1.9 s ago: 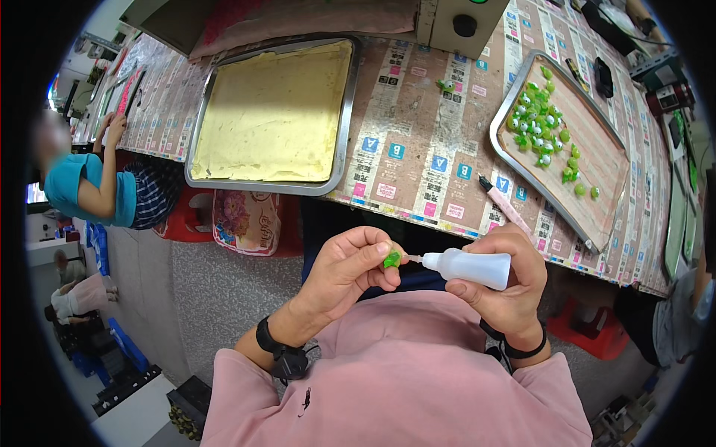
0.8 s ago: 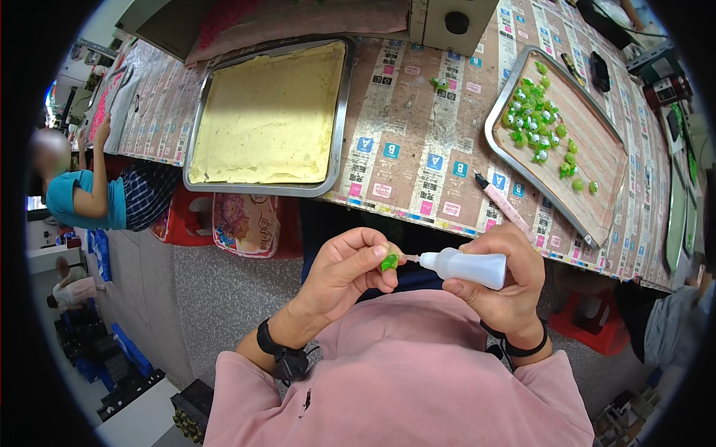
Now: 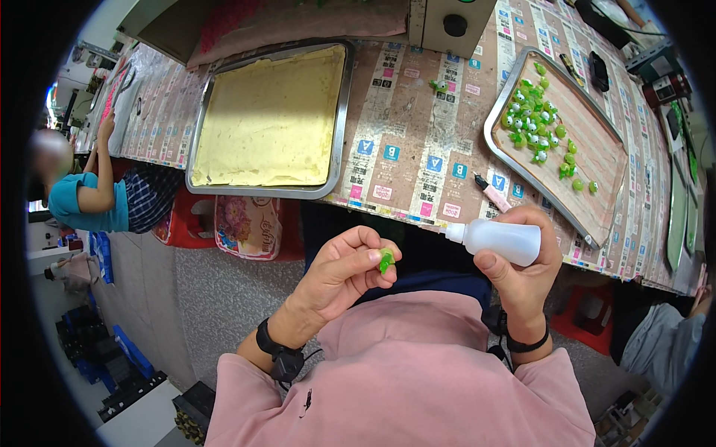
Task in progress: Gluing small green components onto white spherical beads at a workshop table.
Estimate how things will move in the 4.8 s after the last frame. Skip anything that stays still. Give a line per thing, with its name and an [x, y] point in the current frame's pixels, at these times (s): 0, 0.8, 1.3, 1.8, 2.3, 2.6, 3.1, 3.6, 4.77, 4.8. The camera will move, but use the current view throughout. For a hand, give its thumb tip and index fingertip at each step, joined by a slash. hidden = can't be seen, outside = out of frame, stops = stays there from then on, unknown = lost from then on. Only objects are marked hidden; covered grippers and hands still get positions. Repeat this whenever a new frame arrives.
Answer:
small green and white bead ornament: [386, 260] [381, 257] [377, 256] [378, 257] [384, 252] [398, 254] [404, 258] [406, 263] [407, 251] [407, 252]
white plastic glue bottle: [497, 239] [462, 176] [429, 148] [425, 150] stops
left hand: [375, 252]/[376, 245] [369, 247]/[375, 239] [363, 246]/[369, 237] [364, 248]/[370, 239] [366, 250]/[380, 229] [382, 253]/[394, 234] [387, 253]/[397, 240] [390, 260]/[400, 247] [395, 262]/[397, 239] [394, 260]/[397, 239]
right hand: [471, 259]/[501, 224] [449, 188]/[469, 167] [425, 160]/[438, 138] [421, 161]/[436, 140] [430, 212]/[442, 187] [413, 259]/[413, 245] [418, 258]/[419, 247] [417, 264]/[421, 255] [413, 264]/[412, 243] [413, 264]/[412, 242]

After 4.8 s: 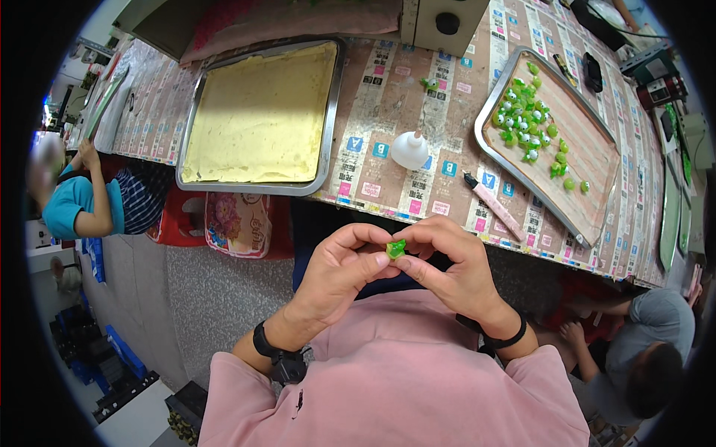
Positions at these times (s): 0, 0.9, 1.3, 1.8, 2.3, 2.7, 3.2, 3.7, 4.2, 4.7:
left hand: [383, 258]/[386, 236] [377, 254]/[383, 243] [382, 257]/[386, 241] [381, 258]/[386, 247] [382, 259]/[386, 248] stops
right hand: [402, 262]/[401, 240] [400, 264]/[397, 246] [404, 262]/[399, 243] [401, 267]/[401, 248] [401, 266]/[401, 248] [404, 263]/[401, 246] [412, 258]/[402, 241] stops

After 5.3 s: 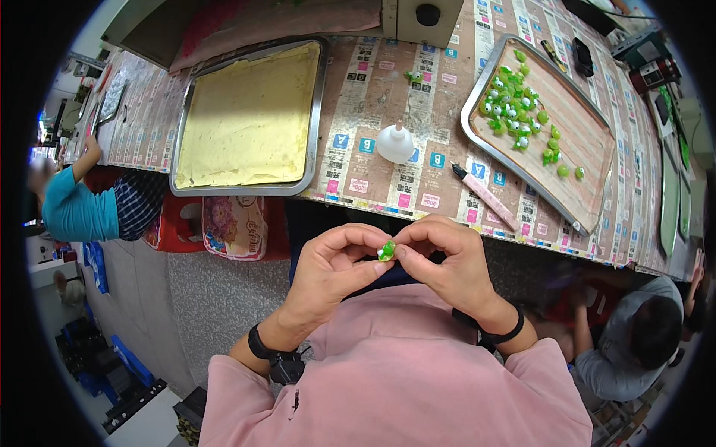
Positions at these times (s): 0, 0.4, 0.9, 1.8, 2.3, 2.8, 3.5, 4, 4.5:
small green and white bead ornament: [386, 251] [388, 254] [383, 254] [340, 239] [347, 239] [371, 247] [373, 250] stops
white plastic glue bottle: [395, 143] [395, 143] [395, 143] [396, 182] [433, 235] [462, 247] [463, 269] stops
left hand: [385, 265]/[386, 241] [383, 263]/[385, 242] [381, 263]/[384, 239] [335, 250]/[341, 222] [345, 245]/[349, 217] [367, 255]/[372, 228] [376, 261]/[376, 237] [380, 263]/[380, 241] [380, 265]/[381, 241]
right hand: [401, 253]/[400, 244] [402, 254]/[403, 248] [395, 248]/[397, 241] [387, 207]/[394, 169] [416, 260]/[422, 199] [434, 270]/[465, 213] [436, 286]/[465, 254] stops

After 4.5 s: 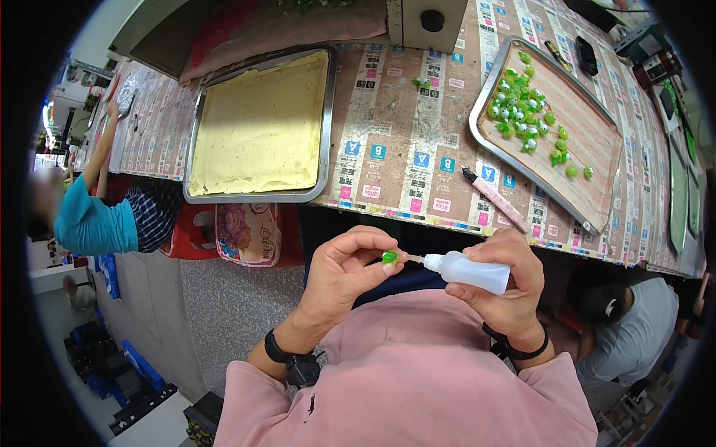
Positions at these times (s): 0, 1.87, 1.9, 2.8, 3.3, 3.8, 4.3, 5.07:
small green and white bead ornament: [390, 257] [391, 261] [391, 261] [384, 269] [349, 249] [360, 252] [360, 254] [381, 256]
white plastic glue bottle: [471, 272] [464, 285] [464, 285] [453, 289] [467, 249] [434, 172] [415, 162] [414, 160]
left hand: [393, 269]/[394, 245] [394, 272]/[393, 246] [394, 273]/[393, 247] [386, 277]/[386, 263] [355, 256]/[349, 240] [360, 263]/[360, 233] [367, 263]/[365, 244] [381, 266]/[383, 248]
right hand: [447, 289]/[471, 257] [443, 298]/[464, 268] [443, 299]/[463, 269] [436, 303]/[452, 276] [443, 264]/[471, 235] [425, 187]/[436, 159] [414, 175]/[424, 151] [405, 260]/[402, 246]

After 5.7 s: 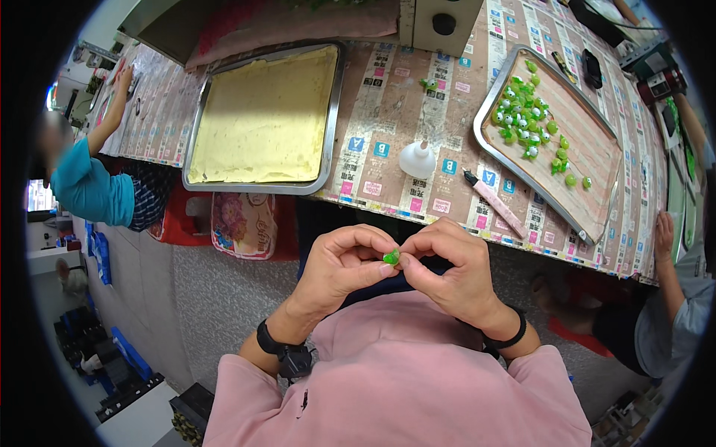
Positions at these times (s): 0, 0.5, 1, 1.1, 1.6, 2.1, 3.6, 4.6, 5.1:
small green and white bead ornament: [392, 258] [392, 255] [398, 257] [399, 258] [401, 259] [379, 245] [346, 221] hidden hidden
white plastic glue bottle: [417, 160] [417, 160] [417, 160] [417, 160] [417, 160] [417, 160] [417, 160] [419, 163] [406, 181]
black and gold lighter: [563, 66] [563, 66] [563, 66] [563, 66] [563, 66] [563, 66] [563, 66] [554, 57] [531, 169]
left hand: [390, 271]/[390, 249] [385, 261]/[389, 246] [388, 261]/[395, 248] [389, 262]/[397, 248] [393, 263]/[401, 250] [374, 253]/[382, 230] [360, 226]/[364, 207] [414, 184]/[410, 149] [410, 199]/[401, 172]
right hand: [407, 261]/[410, 255] [409, 258]/[410, 250] [415, 259]/[411, 247] [415, 259]/[411, 248] [416, 260]/[414, 248] [489, 212]/[492, 196] [578, 90]/[575, 88] [552, 63]/[558, 66] [539, 181]/[519, 177]

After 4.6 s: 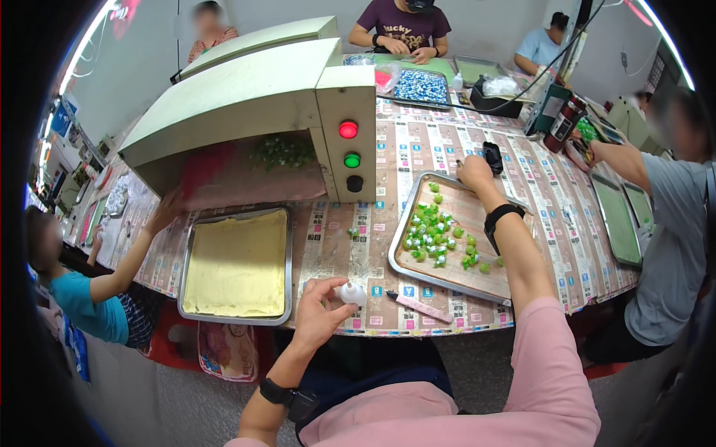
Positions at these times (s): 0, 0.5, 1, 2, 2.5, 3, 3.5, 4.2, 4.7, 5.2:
small green and white bead ornament: hidden hidden [296, 392] [306, 395] [306, 396] [311, 387] [318, 378] [317, 365] [312, 366] [321, 360]
white plastic glue bottle: [351, 294] [342, 308] [316, 388] [324, 392] [327, 393] [329, 387] [342, 371] [338, 355] [334, 356] [343, 349]
black and gold lighter: [460, 163] [423, 279] [343, 355] [336, 354] [335, 351] [359, 332] [455, 186] [407, 170] [436, 159] [453, 172]
left hand: [355, 308]/[347, 284] [351, 320]/[342, 302] [328, 396]/[322, 381] [332, 398]/[329, 388] [335, 399]/[331, 389] [336, 391]/[333, 382] [346, 379]/[343, 365] [346, 363]/[345, 348] [342, 365]/[343, 351] [350, 358]/[350, 345]
right hand: [460, 170]/[466, 169] [435, 284]/[422, 285] [340, 337]/[339, 365] [339, 344]/[345, 366] [340, 343]/[347, 365] [362, 331]/[363, 341] [467, 197]/[464, 191] [410, 170]/[412, 164] [442, 168]/[440, 161] [460, 176]/[455, 167]

